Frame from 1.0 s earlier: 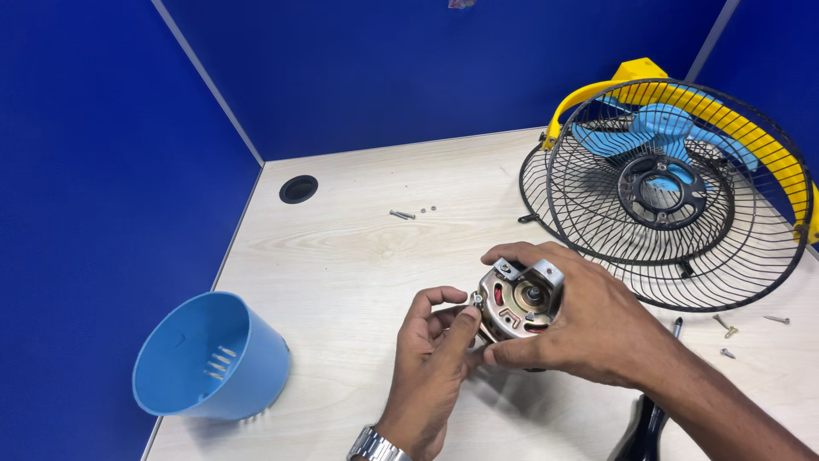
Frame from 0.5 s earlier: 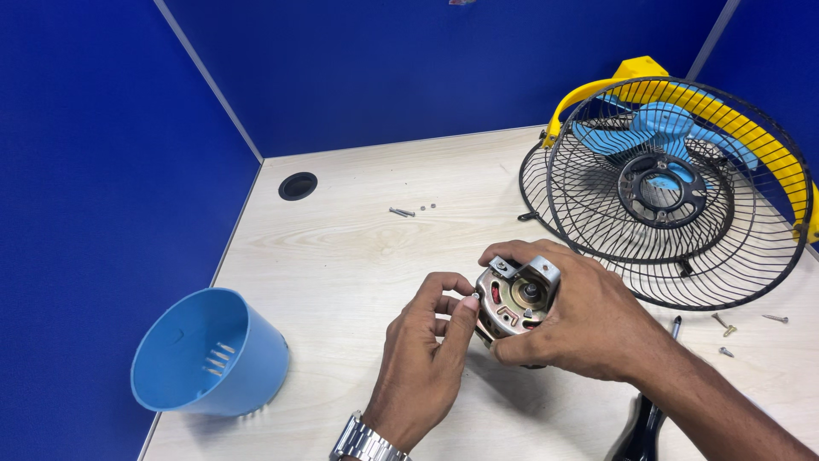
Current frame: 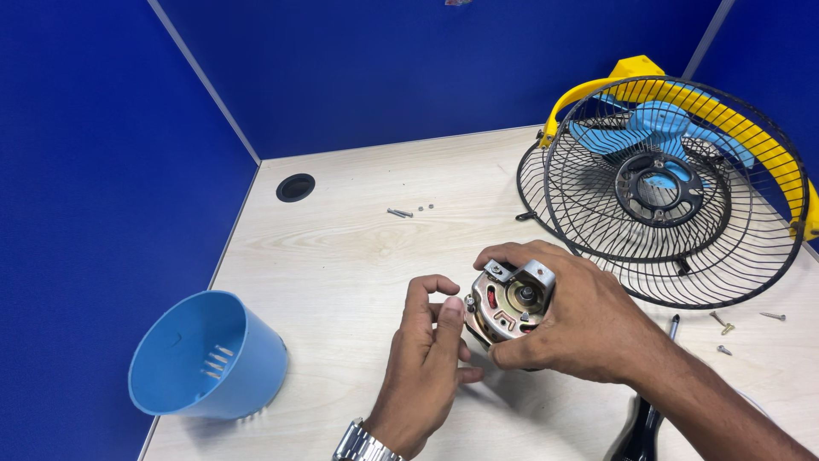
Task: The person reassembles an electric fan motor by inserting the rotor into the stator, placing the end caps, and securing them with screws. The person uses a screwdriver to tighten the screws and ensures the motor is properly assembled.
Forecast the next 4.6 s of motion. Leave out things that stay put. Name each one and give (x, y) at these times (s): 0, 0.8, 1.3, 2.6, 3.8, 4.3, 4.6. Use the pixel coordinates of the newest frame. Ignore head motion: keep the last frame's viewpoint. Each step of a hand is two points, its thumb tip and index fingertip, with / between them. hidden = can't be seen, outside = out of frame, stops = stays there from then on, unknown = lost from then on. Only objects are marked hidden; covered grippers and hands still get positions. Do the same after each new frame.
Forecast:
metal fan motor: (509, 307) (504, 306) (505, 307) (511, 297) (504, 302) (513, 305) (526, 337)
left hand: (459, 298)/(466, 296) (462, 309)/(470, 307) (461, 308)/(471, 306) (466, 290)/(472, 298) (457, 294)/(466, 296) (460, 299)/(468, 299) (451, 315)/(467, 329)
right hand: (496, 358)/(493, 266) (491, 358)/(490, 272) (501, 362)/(494, 275) (499, 351)/(504, 270) (495, 358)/(492, 267) (513, 348)/(517, 265) (536, 347)/(509, 287)

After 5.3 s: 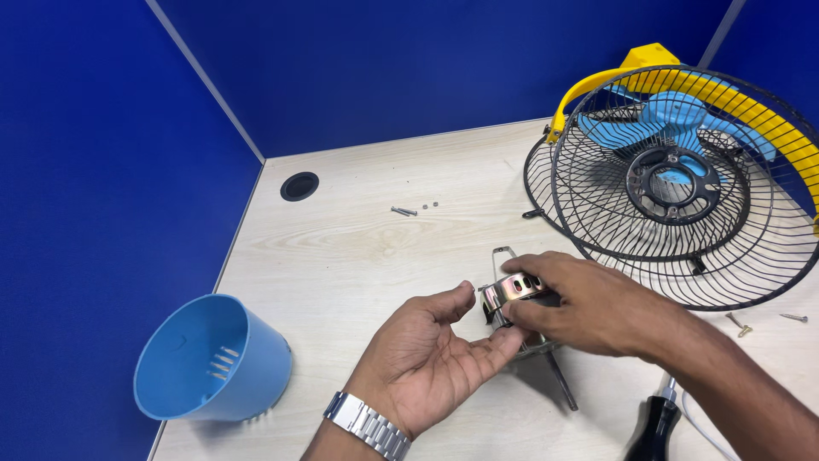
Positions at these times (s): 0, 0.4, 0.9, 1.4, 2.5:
metal fan motor: (521, 314) (521, 313) (520, 316) (536, 315) (538, 294)
left hand: (464, 292)/(493, 303) (462, 306)/(500, 326) (478, 308)/(486, 309) (515, 326)/(511, 331) (536, 322)/(530, 325)
right hand: (504, 312)/(516, 271) (519, 332)/(504, 281) (524, 336)/(523, 290) (565, 351)/(537, 330) (583, 344)/(594, 333)

